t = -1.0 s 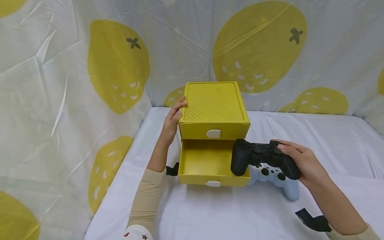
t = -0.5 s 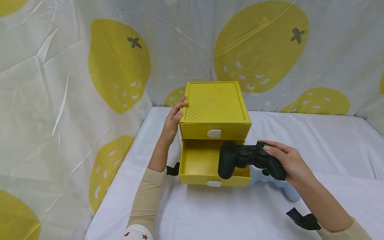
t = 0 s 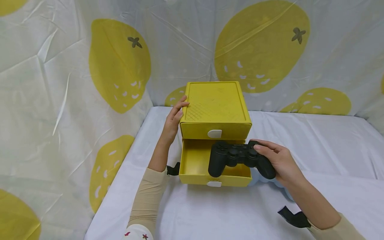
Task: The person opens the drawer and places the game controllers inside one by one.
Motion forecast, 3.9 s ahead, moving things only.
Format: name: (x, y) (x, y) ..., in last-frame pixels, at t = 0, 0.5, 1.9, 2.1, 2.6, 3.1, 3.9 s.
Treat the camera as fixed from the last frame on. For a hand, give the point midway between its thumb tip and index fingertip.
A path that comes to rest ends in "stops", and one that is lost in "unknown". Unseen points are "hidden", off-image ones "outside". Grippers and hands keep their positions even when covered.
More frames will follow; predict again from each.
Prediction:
black game controller: (241, 155) (230, 152) (211, 157) (209, 159) stops
right hand: (257, 144) (247, 141) (227, 152) (226, 151) (226, 152) stops

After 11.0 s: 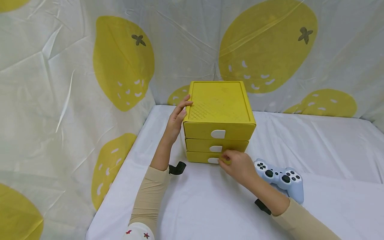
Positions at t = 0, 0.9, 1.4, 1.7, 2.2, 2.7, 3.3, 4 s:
yellow drawer with white handle: (215, 158) (214, 158) (214, 160) (214, 161) (214, 163) (214, 165) (215, 167) hidden
right hand: (225, 161) (222, 163) (222, 164) (223, 166) (223, 169) (223, 172) (223, 175) unknown

